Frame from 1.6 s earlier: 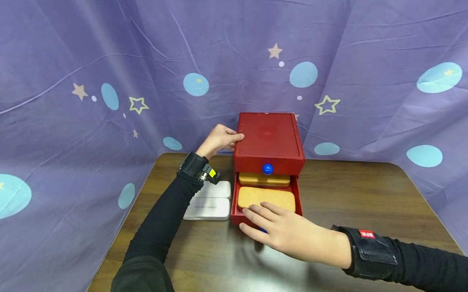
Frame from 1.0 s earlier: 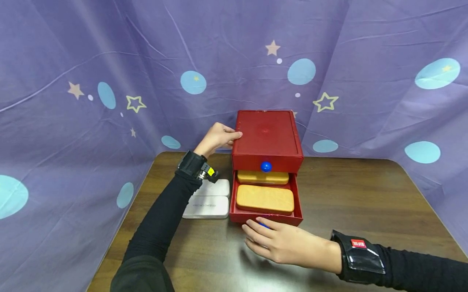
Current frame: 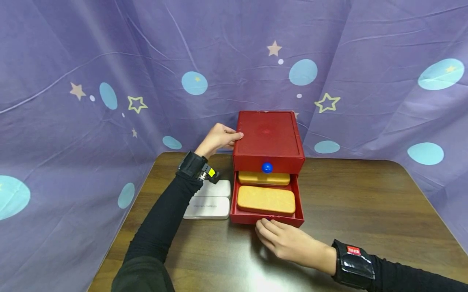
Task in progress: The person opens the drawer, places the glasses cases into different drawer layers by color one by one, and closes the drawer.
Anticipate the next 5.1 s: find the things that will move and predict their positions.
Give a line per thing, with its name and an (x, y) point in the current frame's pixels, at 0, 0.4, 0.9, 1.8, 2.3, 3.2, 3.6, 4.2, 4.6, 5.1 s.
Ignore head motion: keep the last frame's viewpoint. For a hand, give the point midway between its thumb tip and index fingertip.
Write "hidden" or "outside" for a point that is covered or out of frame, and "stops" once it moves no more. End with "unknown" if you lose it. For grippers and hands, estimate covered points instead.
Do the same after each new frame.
red drawer with blue knob: (267, 216) (267, 216) (267, 215) (266, 203) (268, 193) (267, 184) (267, 181) stops
right hand: (267, 239) (266, 236) (266, 231) (264, 217) (264, 206) (264, 193) (265, 188) (265, 186) stops

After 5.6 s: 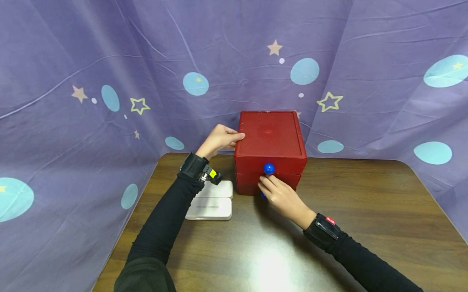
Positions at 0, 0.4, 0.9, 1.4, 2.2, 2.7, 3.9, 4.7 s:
red drawer with blue knob: (265, 191) (265, 191) (265, 191) (265, 191) (265, 190) (265, 193) (266, 205) (266, 214)
right hand: (266, 186) (266, 189) (266, 201) (267, 201) (265, 197) (266, 202) (265, 233) (265, 251)

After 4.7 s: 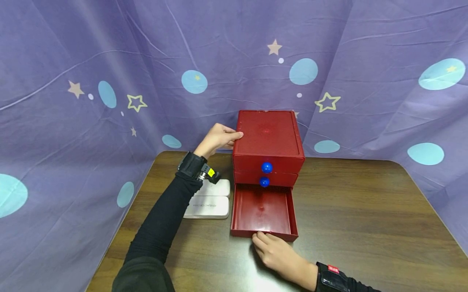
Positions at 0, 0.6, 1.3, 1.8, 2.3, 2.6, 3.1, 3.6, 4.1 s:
left hand: (246, 136) (246, 136) (246, 136) (246, 136) (246, 136) (246, 136) (244, 137) (229, 159) (217, 175)
right hand: (263, 249) (262, 253) (277, 190) (299, 131) (297, 135) (299, 138) stops

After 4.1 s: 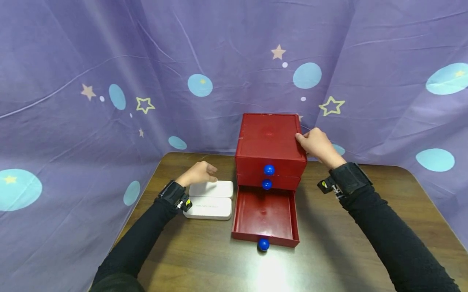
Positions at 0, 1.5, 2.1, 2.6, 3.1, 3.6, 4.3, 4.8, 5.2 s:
white glasses case: (211, 189) (211, 188) (211, 188) (211, 184) (211, 185) (212, 184) (211, 184) (211, 182) (210, 179)
left hand: (220, 177) (215, 188) (215, 188) (215, 185) (216, 186) (217, 188) (218, 188) (217, 185) (216, 181)

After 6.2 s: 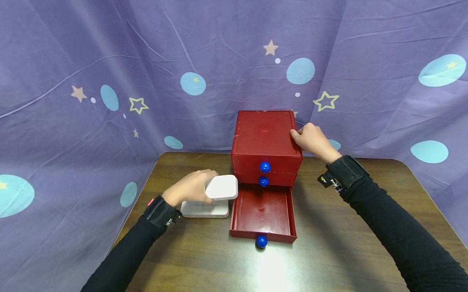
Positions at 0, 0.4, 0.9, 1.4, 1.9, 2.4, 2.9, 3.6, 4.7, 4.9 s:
white glasses case: (211, 188) (223, 194) (250, 201) (269, 209) (266, 207) (263, 205) (261, 200) (261, 200) (261, 195) (261, 193)
left hand: (219, 192) (232, 199) (258, 206) (275, 214) (273, 212) (270, 210) (269, 206) (267, 204) (265, 200) (265, 198)

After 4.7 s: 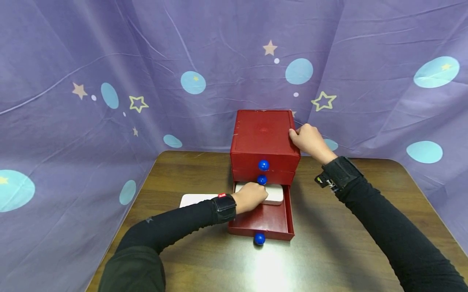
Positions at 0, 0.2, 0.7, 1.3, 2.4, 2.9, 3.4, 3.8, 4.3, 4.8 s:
left hand: (264, 198) (264, 197) (262, 198) (259, 198) (257, 200) (243, 196) (228, 195) (220, 199) (215, 204) (215, 208)

